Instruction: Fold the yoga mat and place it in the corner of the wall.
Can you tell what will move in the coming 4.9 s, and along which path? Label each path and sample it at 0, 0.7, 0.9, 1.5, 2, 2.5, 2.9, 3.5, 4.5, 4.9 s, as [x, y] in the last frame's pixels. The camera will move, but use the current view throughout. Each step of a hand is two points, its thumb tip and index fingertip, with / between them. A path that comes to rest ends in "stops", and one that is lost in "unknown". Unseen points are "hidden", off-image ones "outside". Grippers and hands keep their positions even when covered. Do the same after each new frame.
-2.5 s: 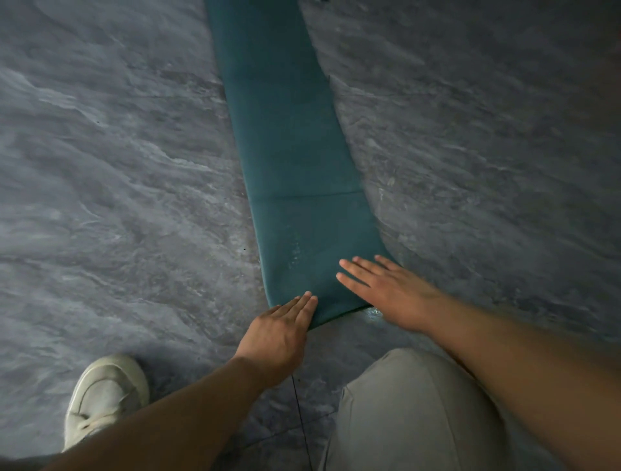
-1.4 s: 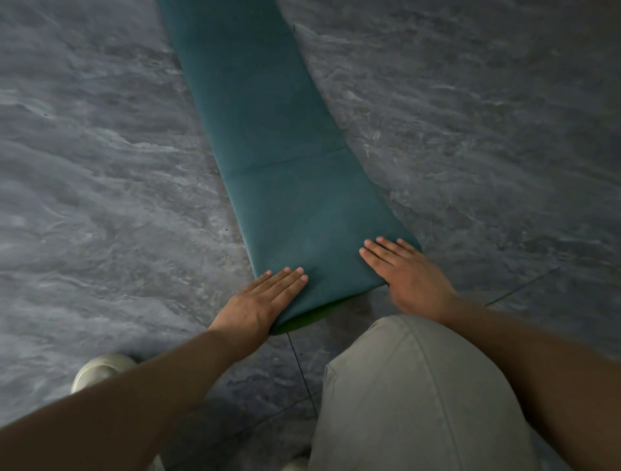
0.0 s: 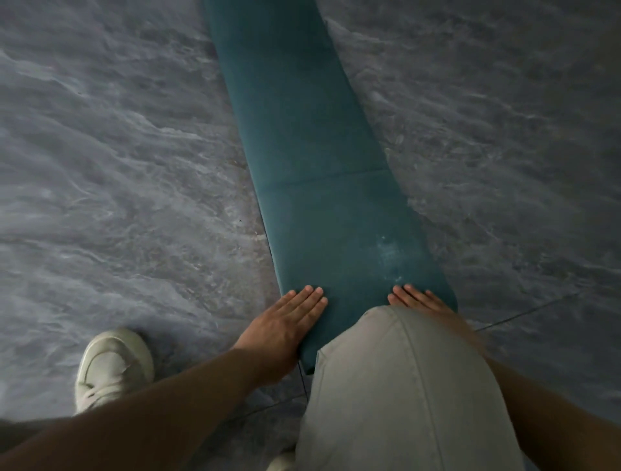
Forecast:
teal yoga mat: [320, 175] [314, 54] [315, 47] outside outside outside outside [276, 28] [282, 55] [288, 81]
left hand: [298, 336]/[324, 297] [314, 251]/[310, 172] [308, 203]/[315, 135] [249, 89]/[242, 32] outside outside [241, 20]/outside [251, 46]/[262, 46] [282, 144]/[287, 119] [285, 171]/[284, 127]
right hand: [397, 311]/[385, 282] [405, 210]/[392, 160] [405, 169]/[391, 118] [350, 72]/[331, 22] outside [343, 2]/outside [320, 44]/[305, 19] [309, 72]/[294, 43] [311, 110]/[303, 85] [320, 146]/[309, 118]

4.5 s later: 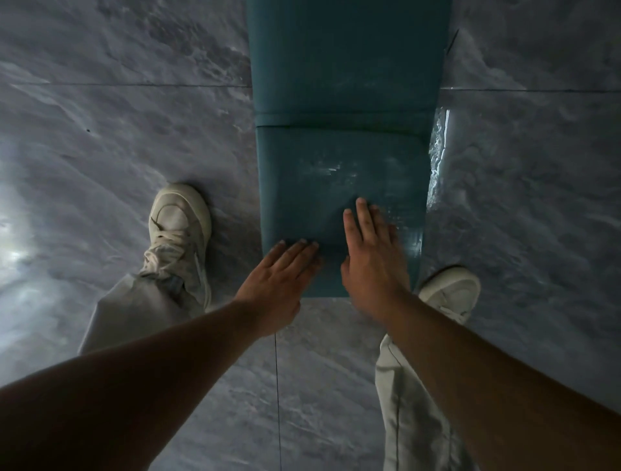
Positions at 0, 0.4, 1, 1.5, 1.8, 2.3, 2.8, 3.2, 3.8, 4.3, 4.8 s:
teal yoga mat: [344, 136] [344, 160] [348, 147] [360, 166] [362, 202] [351, 210] [365, 41] outside outside outside outside
left hand: [299, 299]/[317, 254] [303, 286]/[315, 242] [298, 322]/[328, 254] [293, 339]/[328, 280] [298, 408]/[335, 341] [294, 419]/[328, 346] [294, 299]/[334, 199] [271, 148]/[294, 42] [266, 52]/outside [303, 84]/outside [290, 85]/outside
right hand: [347, 259]/[352, 209] [343, 291]/[347, 242] [362, 300]/[355, 243] [373, 342]/[366, 274] [380, 409]/[370, 336] [372, 418]/[364, 334] [393, 297]/[402, 185] [385, 178]/[416, 43] [397, 91]/outside [336, 97]/[348, 2] [341, 46]/outside

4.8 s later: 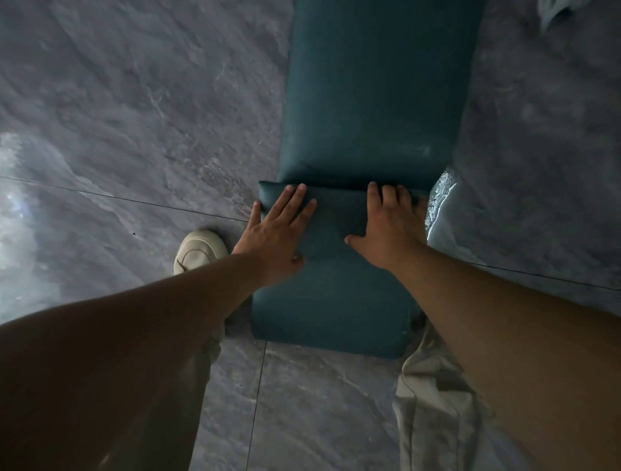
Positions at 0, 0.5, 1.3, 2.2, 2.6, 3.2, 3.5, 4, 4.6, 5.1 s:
teal yoga mat: [359, 175] [358, 178] [349, 213] [357, 215] [364, 219] [352, 261] [334, 314] [362, 228] [374, 154] [374, 144]
left hand: [302, 258]/[311, 196] [311, 266]/[318, 204] [295, 358]/[309, 286] [285, 372]/[331, 295] [294, 358]/[329, 305] [282, 435]/[324, 380] outside/[308, 431] [294, 417]/[340, 339] [298, 303]/[353, 222] [293, 282]/[357, 200]
right hand: [345, 237]/[377, 180] [357, 237]/[387, 187] [318, 313]/[333, 259] [357, 370]/[357, 304] [361, 374]/[364, 301] [359, 438]/[349, 368] outside/[329, 423] [375, 421]/[376, 326] [370, 319]/[390, 223] [365, 299]/[384, 204]

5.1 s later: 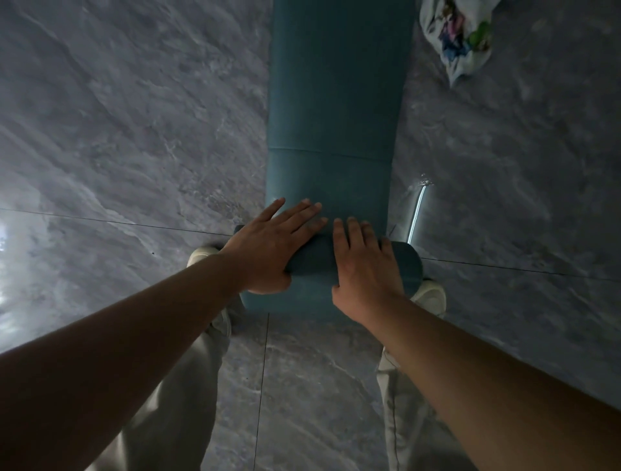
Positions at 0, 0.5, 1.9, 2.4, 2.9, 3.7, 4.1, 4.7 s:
teal yoga mat: [330, 180] [330, 174] [325, 178] [322, 184] [324, 200] stops
left hand: [283, 274]/[322, 216] [294, 220]/[316, 168] [307, 231]/[302, 182] [308, 281]/[306, 230] [285, 294]/[303, 242] [287, 288]/[305, 248] [290, 293]/[305, 255] [285, 291]/[305, 249]
right hand: [333, 282]/[340, 217] [336, 233]/[343, 181] [325, 226]/[333, 185] [334, 227]/[334, 186] [320, 295]/[323, 252] [331, 282]/[326, 248] [335, 289]/[325, 247] [335, 294]/[325, 257]

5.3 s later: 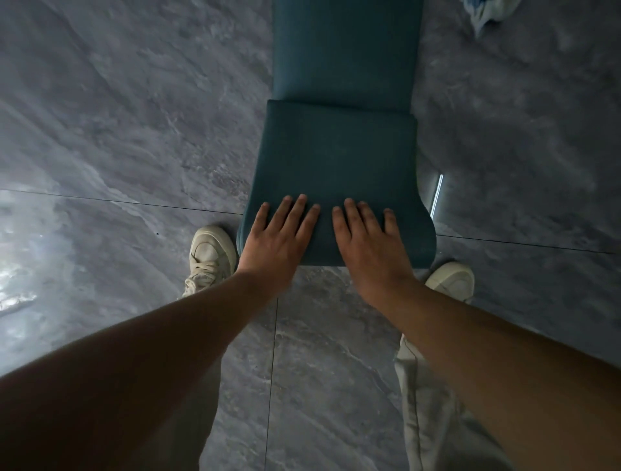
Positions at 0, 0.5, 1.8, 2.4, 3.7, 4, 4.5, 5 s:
teal yoga mat: [340, 155] [332, 216] [339, 179] [332, 164] [329, 162] [337, 160] [341, 151] [340, 131]
left hand: [293, 252]/[308, 203] [293, 325]/[309, 272] [293, 202]/[315, 131] [290, 168]/[302, 107] [307, 245]/[324, 196] [301, 243]/[324, 197] [303, 237]/[334, 173] [292, 209]/[314, 153]
right hand: [357, 258]/[344, 206] [357, 332]/[340, 272] [360, 206]/[367, 133] [355, 182]/[360, 119] [335, 173]/[344, 122] [335, 239]/[348, 198] [357, 244]/[358, 190] [355, 218]/[357, 167]

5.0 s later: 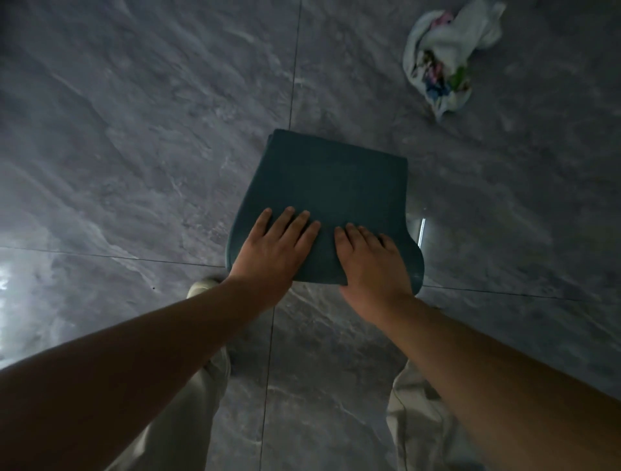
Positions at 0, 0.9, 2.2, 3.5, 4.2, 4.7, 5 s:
teal yoga mat: [328, 204] hidden hidden hidden outside outside outside

